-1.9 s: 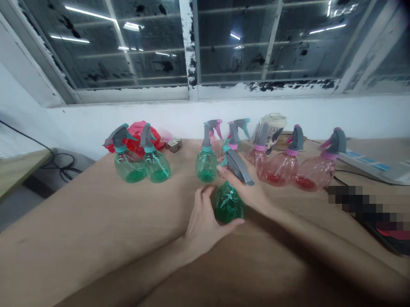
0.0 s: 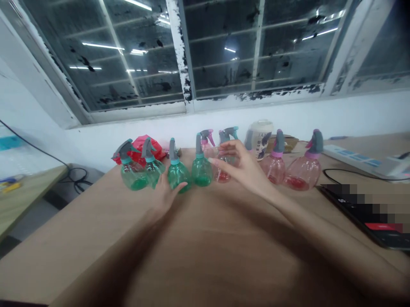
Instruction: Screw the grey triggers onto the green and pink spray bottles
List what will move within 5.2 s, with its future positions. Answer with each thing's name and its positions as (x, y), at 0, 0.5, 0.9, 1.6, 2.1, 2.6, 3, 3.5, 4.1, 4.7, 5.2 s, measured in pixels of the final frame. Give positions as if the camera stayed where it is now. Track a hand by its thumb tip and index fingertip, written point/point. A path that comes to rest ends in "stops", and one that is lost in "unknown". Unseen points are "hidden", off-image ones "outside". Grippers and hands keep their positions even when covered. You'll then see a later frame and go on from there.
green spray bottle with grey trigger: (201, 165) (201, 165) (202, 163) (213, 188) (214, 190) (218, 194) (226, 192) (228, 194) stops
left hand: (185, 181)/(171, 166) (190, 180)/(176, 164) (204, 164)/(195, 152) (195, 191)/(192, 177) (181, 170)/(166, 154) (185, 183)/(175, 169) (235, 212)/(224, 184) (239, 218)/(224, 189) (240, 217)/(223, 181) (240, 218)/(224, 185) (240, 217)/(223, 186)
right hand: (212, 162)/(220, 149) (207, 170)/(214, 159) (209, 172)/(214, 162) (202, 181)/(213, 156) (202, 183)/(210, 157) (211, 181)/(210, 167) (212, 173)/(214, 169) (211, 175)/(213, 175) (209, 178)/(209, 173) stops

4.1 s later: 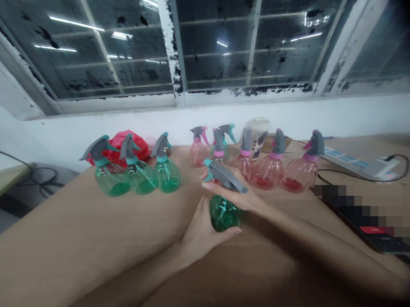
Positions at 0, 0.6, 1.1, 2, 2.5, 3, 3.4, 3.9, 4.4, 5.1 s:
green spray bottle with grey trigger: (224, 202) (225, 203) (224, 203) (224, 201) (225, 202) (224, 201) (224, 202) (224, 202) (221, 200) (197, 178)
left hand: (238, 228)/(218, 187) (238, 229)/(219, 191) (238, 229)/(219, 192) (237, 227)/(218, 189) (239, 229)/(216, 185) (238, 229)/(217, 187) (239, 229)/(216, 187) (240, 231)/(218, 190) (233, 225)/(212, 190) (206, 194)/(186, 173)
right hand: (204, 187)/(204, 180) (208, 190)/(206, 179) (205, 189)/(204, 182) (203, 189)/(204, 171) (201, 188)/(210, 185) (204, 189)/(203, 172) (205, 188)/(204, 179) (204, 185)/(212, 187) (203, 183)/(209, 168) (209, 194)/(213, 166)

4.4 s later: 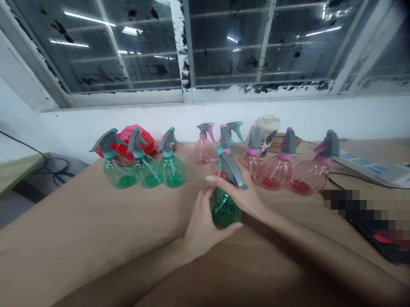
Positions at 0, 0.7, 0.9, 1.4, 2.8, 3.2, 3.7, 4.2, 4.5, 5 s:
green spray bottle with grey trigger: (226, 197) (202, 173) (201, 170) (201, 168) (199, 162) stops
pink spray bottle with grey trigger: (226, 151) (226, 151) (226, 151) (226, 160) (234, 191) (231, 219) (223, 219) (226, 209) (234, 208) (237, 201)
left hand: (236, 223)/(216, 186) (210, 190)/(191, 169) (208, 187)/(191, 167) (206, 186)/(189, 167) (228, 213)/(215, 185) (239, 239)/(225, 196) (242, 242)/(223, 195) (242, 238)/(225, 195) (246, 236)/(227, 189) (248, 230)/(230, 193)
right hand: (208, 179)/(215, 165) (214, 191)/(218, 163) (225, 169)/(234, 160) (219, 173)/(231, 146) (222, 193)/(230, 170) (231, 218)/(233, 189) (215, 190)/(217, 178) (217, 185)/(220, 179) (221, 181)/(226, 178) (223, 179)/(224, 175)

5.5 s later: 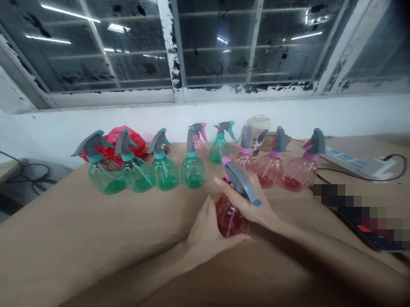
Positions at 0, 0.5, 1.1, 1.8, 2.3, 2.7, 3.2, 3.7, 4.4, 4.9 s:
pink spray bottle with grey trigger: (232, 206) (232, 206) (233, 207) (232, 207) (233, 207) (232, 205) (232, 205) (232, 205) (233, 205) (222, 189)
left hand: (245, 237)/(229, 194) (246, 238)/(230, 195) (248, 241)/(232, 196) (247, 239)/(230, 199) (249, 241)/(233, 199) (247, 237)/(229, 196) (247, 238)/(229, 197) (247, 237)/(229, 196) (247, 238)/(229, 196) (233, 213)/(215, 181)
right hand: (217, 183)/(226, 185) (220, 185)/(220, 175) (221, 183)/(227, 187) (221, 182)/(223, 183) (220, 181)/(228, 187) (223, 181)/(222, 177) (223, 180)/(231, 186) (222, 181)/(221, 178) (219, 180)/(229, 186) (212, 197)/(217, 178)

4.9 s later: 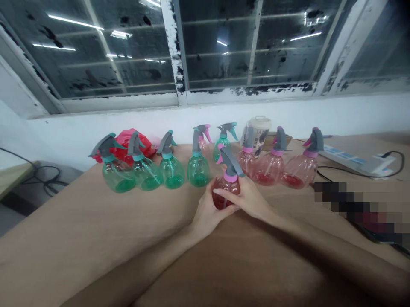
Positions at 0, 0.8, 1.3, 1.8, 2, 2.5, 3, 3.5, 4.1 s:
pink spray bottle with grey trigger: (227, 185) (230, 169) (226, 162) (222, 161) stops
pink spray bottle with grey trigger: (247, 159) (247, 159) (247, 159) (247, 159) (245, 158) (246, 157) (245, 164) (242, 194) (239, 203)
left hand: (238, 207)/(221, 178) (230, 214)/(221, 187) (231, 213)/(224, 194) (230, 213)/(225, 195) (229, 212)/(224, 195) (229, 212)/(224, 200) (228, 212)/(226, 200) (244, 222)/(225, 186) (249, 232)/(236, 192)
right hand: (218, 192)/(222, 175) (218, 179)/(233, 168) (215, 170)/(232, 156) (211, 169)/(232, 156) (222, 160)/(239, 162) (243, 151)/(260, 146) (241, 159)/(257, 156) unknown

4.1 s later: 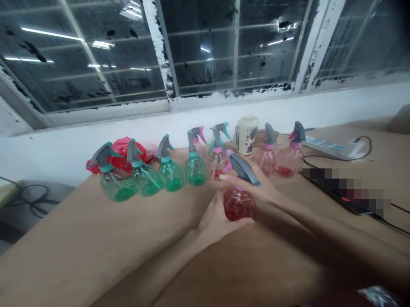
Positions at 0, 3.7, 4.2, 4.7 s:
left hand: (250, 221)/(234, 187) (255, 225)/(239, 192) (257, 228)/(238, 192) unknown
right hand: (222, 178)/(224, 162) (225, 180)/(226, 172) stops

